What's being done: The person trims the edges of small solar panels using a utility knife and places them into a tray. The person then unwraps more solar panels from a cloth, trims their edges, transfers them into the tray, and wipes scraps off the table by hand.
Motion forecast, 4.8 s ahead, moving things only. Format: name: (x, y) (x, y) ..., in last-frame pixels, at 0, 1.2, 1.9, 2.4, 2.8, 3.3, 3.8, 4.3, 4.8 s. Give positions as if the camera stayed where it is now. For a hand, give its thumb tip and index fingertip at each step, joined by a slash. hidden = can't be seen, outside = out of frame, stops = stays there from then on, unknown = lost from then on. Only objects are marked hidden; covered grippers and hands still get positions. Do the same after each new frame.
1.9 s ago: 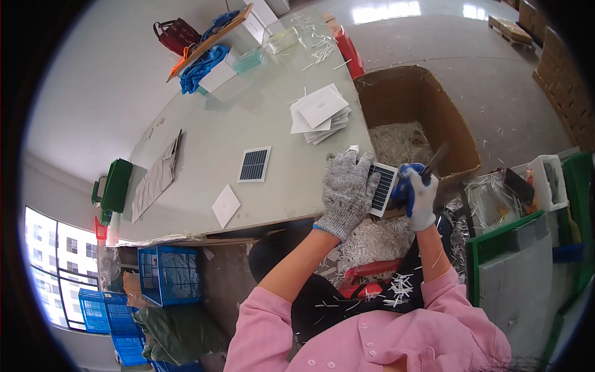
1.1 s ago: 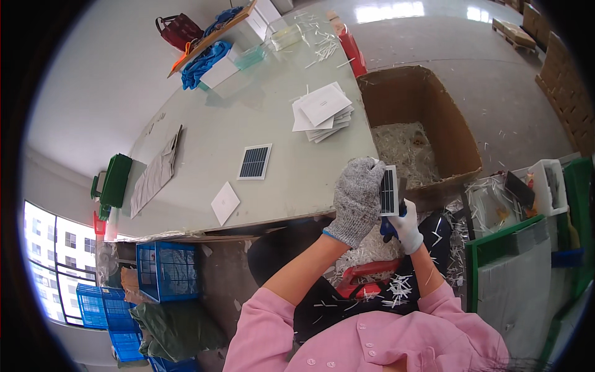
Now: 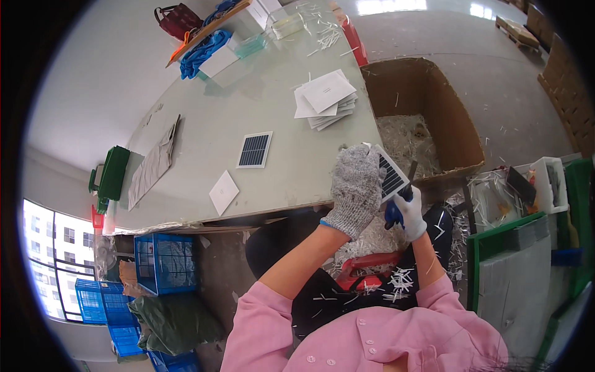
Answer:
small solar panel: (387, 176) (397, 180) (397, 173) (398, 172) (400, 172) (396, 173) (396, 180) (347, 75) (331, 91)
small solar panel: (254, 150) (254, 150) (254, 150) (254, 150) (254, 150) (254, 150) (254, 150) (294, 162) (379, 175)
black utility knife: (406, 190) (407, 197) (386, 226) (396, 215) (413, 187) (402, 202) (416, 204) (386, 109) (420, 169)
left hand: (375, 173)/(373, 152) (390, 174)/(399, 153) (387, 165)/(391, 148) (390, 168)/(390, 147) (394, 166)/(392, 147) (389, 167)/(388, 147) (378, 165)/(387, 150) (291, 158)/(282, 144) (382, 173)/(372, 150)
right hand: (389, 192)/(386, 188) (386, 202)/(385, 201) (372, 234)/(378, 228) (383, 223)/(385, 218) (394, 189)/(397, 189) (393, 198)/(397, 184) (409, 184)/(408, 181) (385, 101)/(377, 79) (407, 174)/(406, 168)

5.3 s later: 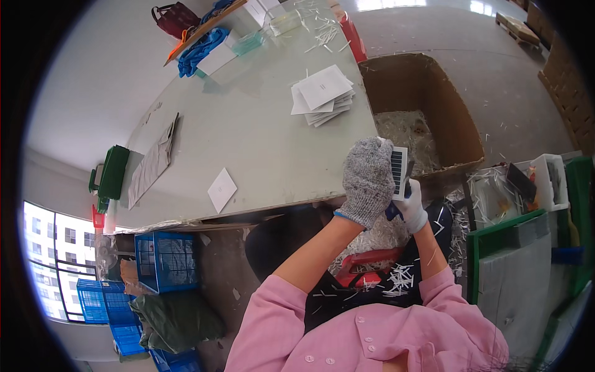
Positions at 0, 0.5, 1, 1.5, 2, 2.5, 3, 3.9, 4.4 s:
black utility knife: (407, 187) (406, 164) (404, 182) (403, 175) (405, 191) (398, 211) (391, 219) (378, 235) (404, 198)
left hand: (388, 162)/(389, 146) (389, 158)/(386, 140) (384, 164)/(386, 144) (382, 165)/(382, 142) (381, 166)/(377, 146) (384, 162)/(383, 143) (394, 164)/(395, 149) (384, 163)/(386, 144) (388, 162)/(390, 140)
right hand: (388, 189)/(388, 188) (392, 155)/(386, 146) (385, 187)/(385, 191) (375, 182)/(382, 167) (386, 193)/(386, 193) (381, 209)/(387, 197) (381, 156)/(382, 150) (365, 246)/(366, 236) (387, 203)/(390, 199)

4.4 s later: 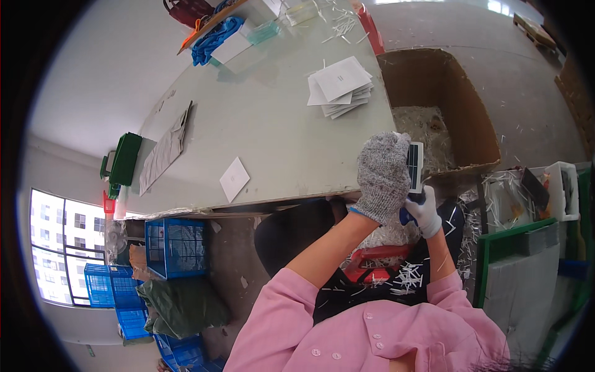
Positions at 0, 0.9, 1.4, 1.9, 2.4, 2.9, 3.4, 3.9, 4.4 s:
small solar panel: (412, 167) (400, 166) (402, 167) (364, 188) (215, 188) (247, 112) (333, 77) hidden hidden
black utility knife: (417, 196) (418, 186) (433, 186) (417, 181) (308, 139) (283, 155) (274, 154) stops
stack of small solar panels: (340, 89) (340, 89) (340, 89) (340, 89) (340, 89) (340, 89) (337, 86) (380, 86) (362, 134)
left hand: (402, 159)/(406, 137) (392, 160)/(394, 140) (393, 152)/(393, 129) (340, 210)/(351, 194) (202, 193)/(200, 185) (237, 115)/(235, 105) (323, 72)/(299, 58) (368, 78)/(345, 70) (370, 177)/(339, 126)
right hand: (400, 200)/(403, 196) (401, 189)/(399, 186) (409, 185)/(413, 181) (409, 194)/(406, 150) (287, 146)/(282, 123) (306, 149)/(295, 120) (387, 60)/(400, 60) (379, 78)/(375, 80) (363, 168)/(395, 90)

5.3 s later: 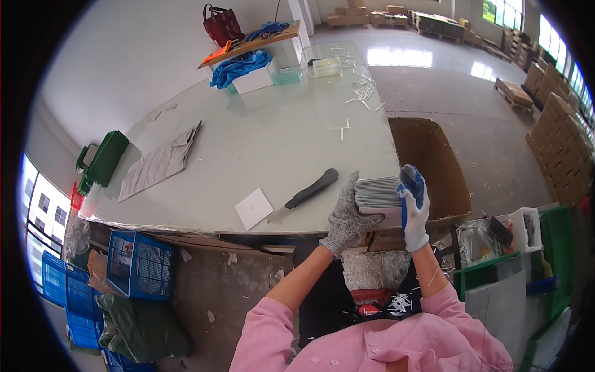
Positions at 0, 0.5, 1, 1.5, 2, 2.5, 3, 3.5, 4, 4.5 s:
left hand: (383, 218)/(353, 173) (375, 195)/(351, 172) (366, 190)/(356, 173) stops
right hand: (405, 186)/(407, 166) (397, 175)/(386, 163) (400, 219)/(407, 195) (398, 232)/(405, 207) (396, 234)/(406, 206) (392, 232)/(402, 209) (387, 229)/(402, 205) (389, 228)/(403, 207) (383, 226)/(400, 199) (381, 224)/(402, 197)

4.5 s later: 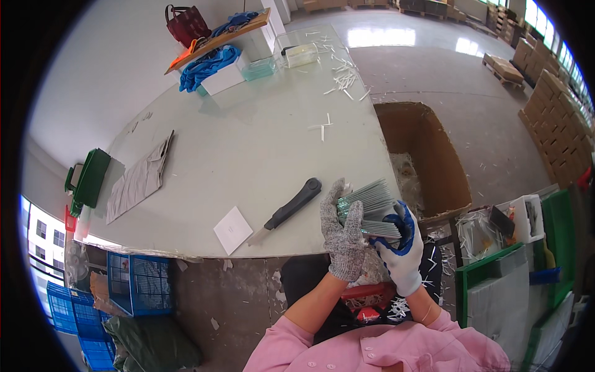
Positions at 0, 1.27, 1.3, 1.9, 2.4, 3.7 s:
right hand: (375, 241)/(398, 208) (375, 239)/(398, 201) (376, 239)/(398, 200) (377, 240)/(396, 197) (374, 238)/(394, 202) (394, 207)/(389, 208)

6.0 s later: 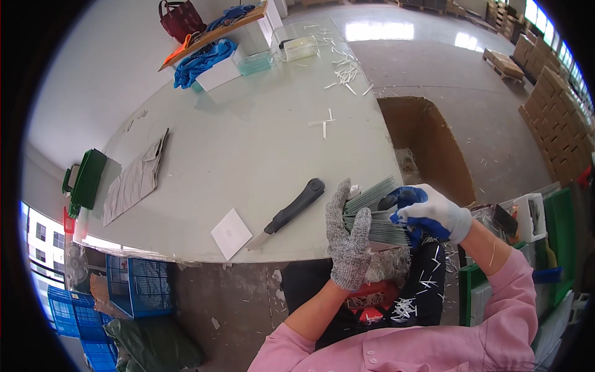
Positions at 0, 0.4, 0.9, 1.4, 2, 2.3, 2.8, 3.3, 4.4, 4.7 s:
right hand: (400, 215)/(387, 209) (401, 213)/(386, 207) (403, 221)/(402, 212) (404, 223)/(403, 210) (400, 223)/(394, 208) (438, 184)/(431, 182) (385, 250)/(394, 209) (385, 245)/(392, 212) (404, 218)/(401, 200) (414, 214)/(405, 184)

